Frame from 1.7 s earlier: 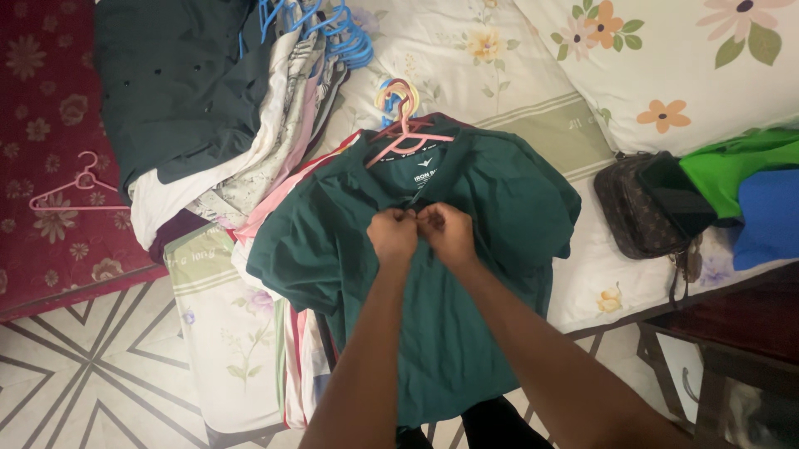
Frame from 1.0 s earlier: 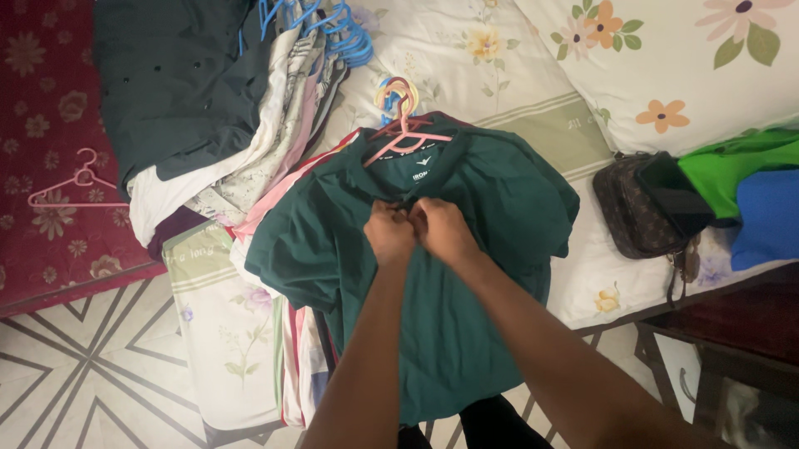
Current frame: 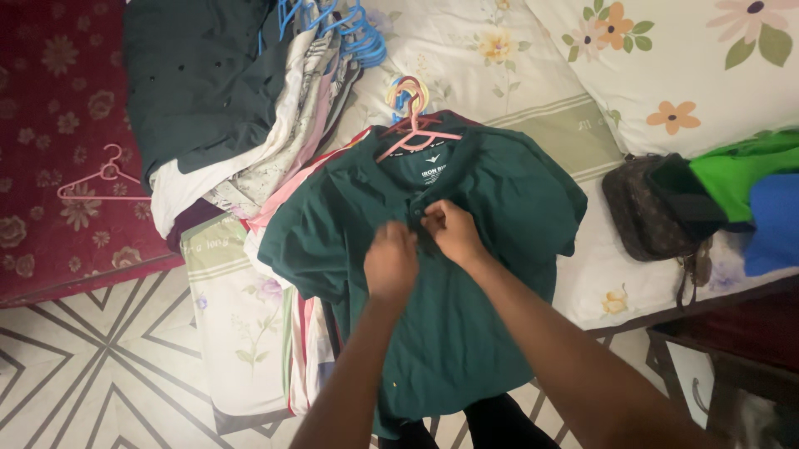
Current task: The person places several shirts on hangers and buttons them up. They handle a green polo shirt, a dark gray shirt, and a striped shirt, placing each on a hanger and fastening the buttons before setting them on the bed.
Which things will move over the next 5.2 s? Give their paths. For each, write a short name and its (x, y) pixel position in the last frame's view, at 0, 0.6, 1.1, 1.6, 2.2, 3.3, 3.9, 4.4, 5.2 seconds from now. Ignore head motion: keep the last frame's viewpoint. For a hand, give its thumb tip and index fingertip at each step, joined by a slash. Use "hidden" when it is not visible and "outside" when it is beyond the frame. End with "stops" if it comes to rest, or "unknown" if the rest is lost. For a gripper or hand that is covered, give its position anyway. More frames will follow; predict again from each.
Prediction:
pink plastic hanger: (110, 183) (110, 183) (110, 183) (110, 183) (110, 183) (110, 183) (110, 183) (113, 147) (93, 141)
gray and white striped shirt: hidden hidden hidden (166, 38) (166, 38) (166, 38) (166, 38) (188, 37) (132, 70)
left hand: (412, 235)/(404, 232) (416, 398)/(409, 381) outside/(342, 441) outside outside outside outside (76, 139)/(77, 126) (62, 136)/(76, 130)
right hand: (424, 219)/(429, 212) (427, 254)/(426, 250) (366, 290)/(369, 285) (144, 356)/(141, 348) outside outside outside (179, 97)/(199, 81) (108, 100)/(116, 84)

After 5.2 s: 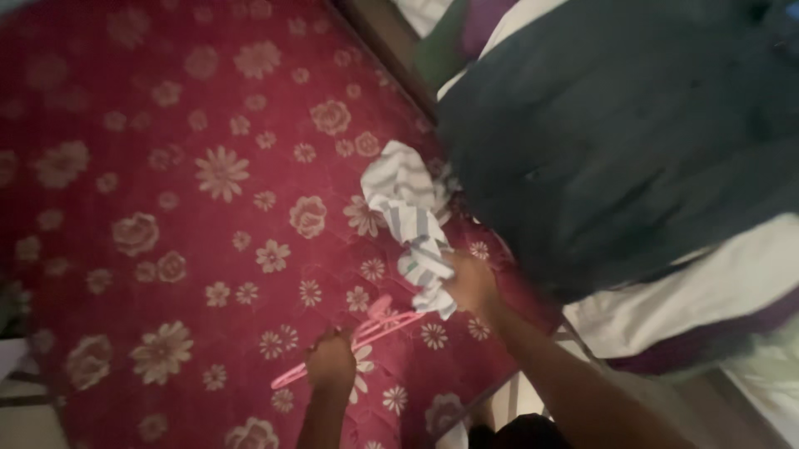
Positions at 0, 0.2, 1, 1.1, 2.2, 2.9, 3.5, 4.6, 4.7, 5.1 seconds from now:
pink plastic hanger: (365, 334) (360, 347) outside outside hidden hidden hidden hidden hidden hidden
gray and white striped shirt: (415, 224) (422, 252) outside hidden hidden outside outside outside outside outside
left hand: (341, 346)/(347, 328) (340, 364)/(341, 359) outside outside outside unknown
right hand: (441, 278)/(441, 253) (464, 315)/(466, 293) unknown

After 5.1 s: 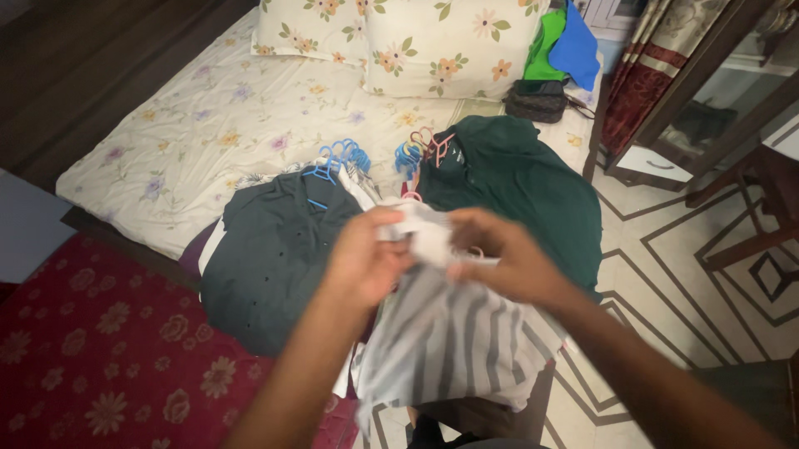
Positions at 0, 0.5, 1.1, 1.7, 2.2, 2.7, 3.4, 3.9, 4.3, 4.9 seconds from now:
gray and white striped shirt: (449, 324) (492, 269) (551, 251) (485, 277) (464, 328) (402, 336) (457, 317) (468, 287) (415, 278) (419, 300)
left hand: (397, 212)/(413, 204) (473, 191)/(453, 135) (492, 252)/(501, 237) (333, 266)/(336, 260) (295, 319)/(294, 311) (319, 203)/(336, 198) (553, 264)/(500, 222) (482, 235)/(482, 237) (296, 231)/(306, 230) (365, 175)/(372, 175)
right hand: (455, 266)/(451, 222) (523, 145)/(489, 163) (655, 85)/(595, 111) (642, 158)/(624, 175) (626, 206)/(608, 213) outside (437, 250)/(429, 238) (421, 254)/(410, 228) (527, 175)/(534, 143) (441, 273)/(434, 239)

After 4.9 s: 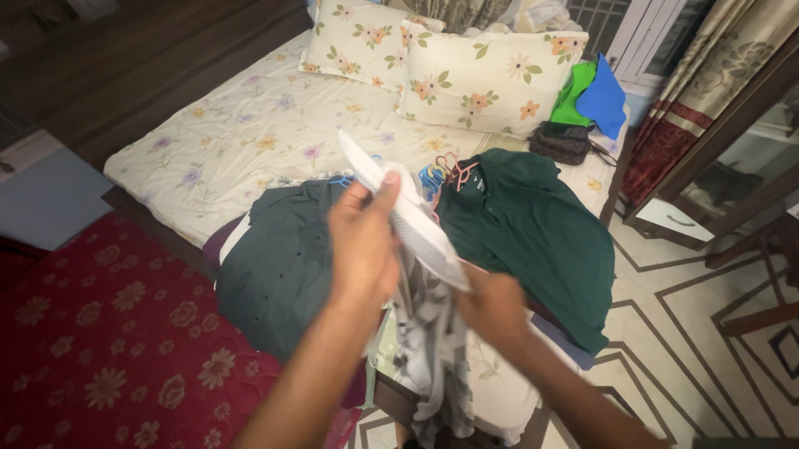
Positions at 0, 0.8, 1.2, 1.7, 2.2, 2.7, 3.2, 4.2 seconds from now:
pink plastic hanger: (453, 274) (453, 274) (453, 274) (453, 274) (453, 274) (355, 141) (327, 87) (389, 155)
gray and white striped shirt: (427, 306) (457, 367) (451, 435) (431, 299) (451, 292) (424, 269) (424, 271) (438, 288)
left hand: (393, 181)/(399, 181) (313, 374)/(319, 319) outside/(204, 448) (346, 236)/(339, 246) (371, 288)/(377, 285) (383, 263)/(389, 259) (381, 251)/(384, 246) (413, 234)/(419, 246)
right hand: (450, 285)/(448, 252) (580, 373)/(580, 350) (633, 376)/(622, 356) (496, 212)/(502, 213) (528, 253)/(530, 254) (424, 239)/(434, 211) (426, 203)/(431, 182) (429, 240)/(433, 222)

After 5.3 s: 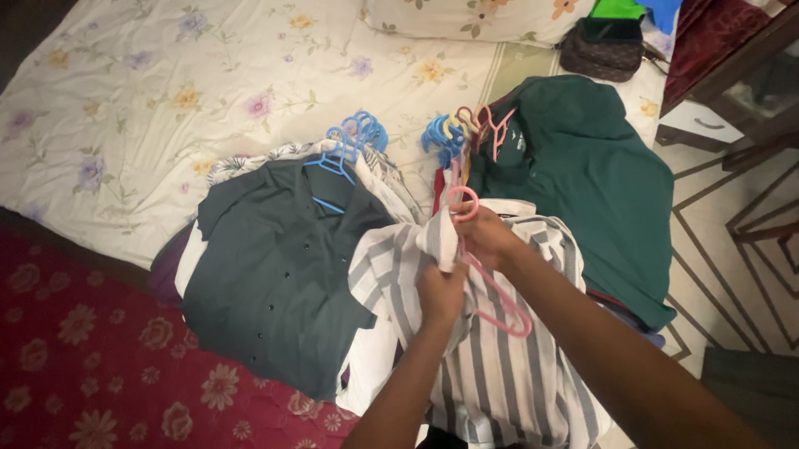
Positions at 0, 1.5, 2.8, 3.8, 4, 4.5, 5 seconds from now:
pink plastic hanger: (474, 264) (485, 243) (521, 229) outside outside (602, 114) (521, 395)
gray and white striped shirt: (487, 331) (482, 331) (531, 338) (677, 275) (754, 303) (705, 382) (568, 447)
left hand: (464, 265)/(453, 263) (435, 253)/(413, 242) (479, 305)/(487, 288) (500, 199)/(382, 197) (633, 304)/(695, 117) outside outside
right hand: (455, 227)/(452, 209) (466, 206)/(459, 209) (544, 359)/(538, 338) outside outside outside outside

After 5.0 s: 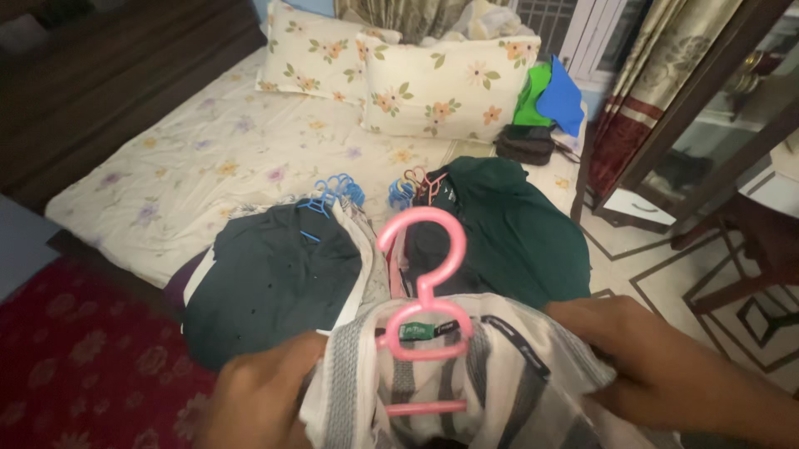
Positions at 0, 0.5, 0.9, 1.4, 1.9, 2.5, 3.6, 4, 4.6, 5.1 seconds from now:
pink plastic hanger: (427, 359) (407, 223) stops
gray and white striped shirt: (456, 393) (425, 303) (425, 303) (424, 308) (418, 303) (417, 310) (417, 305) (416, 302) (416, 292) (416, 293)
left hand: (316, 389)/(335, 347) (357, 212)/(345, 191) (394, 360)/(392, 365) (405, 419)/(395, 420) (390, 418)/(384, 417) (430, 391)/(433, 390) (430, 383)/(433, 380) (433, 379)/(433, 380) (430, 368)/(432, 372) (434, 376)/(428, 361)
right hand: (581, 380)/(546, 339) (475, 185)/(480, 161) (461, 334)/(471, 335) (464, 415)/(475, 412) (504, 398)/(506, 391) (450, 396)/(449, 386) (447, 392)/(444, 385) (441, 385)/(441, 383) (439, 374)/(440, 370) (450, 374)/(450, 375)

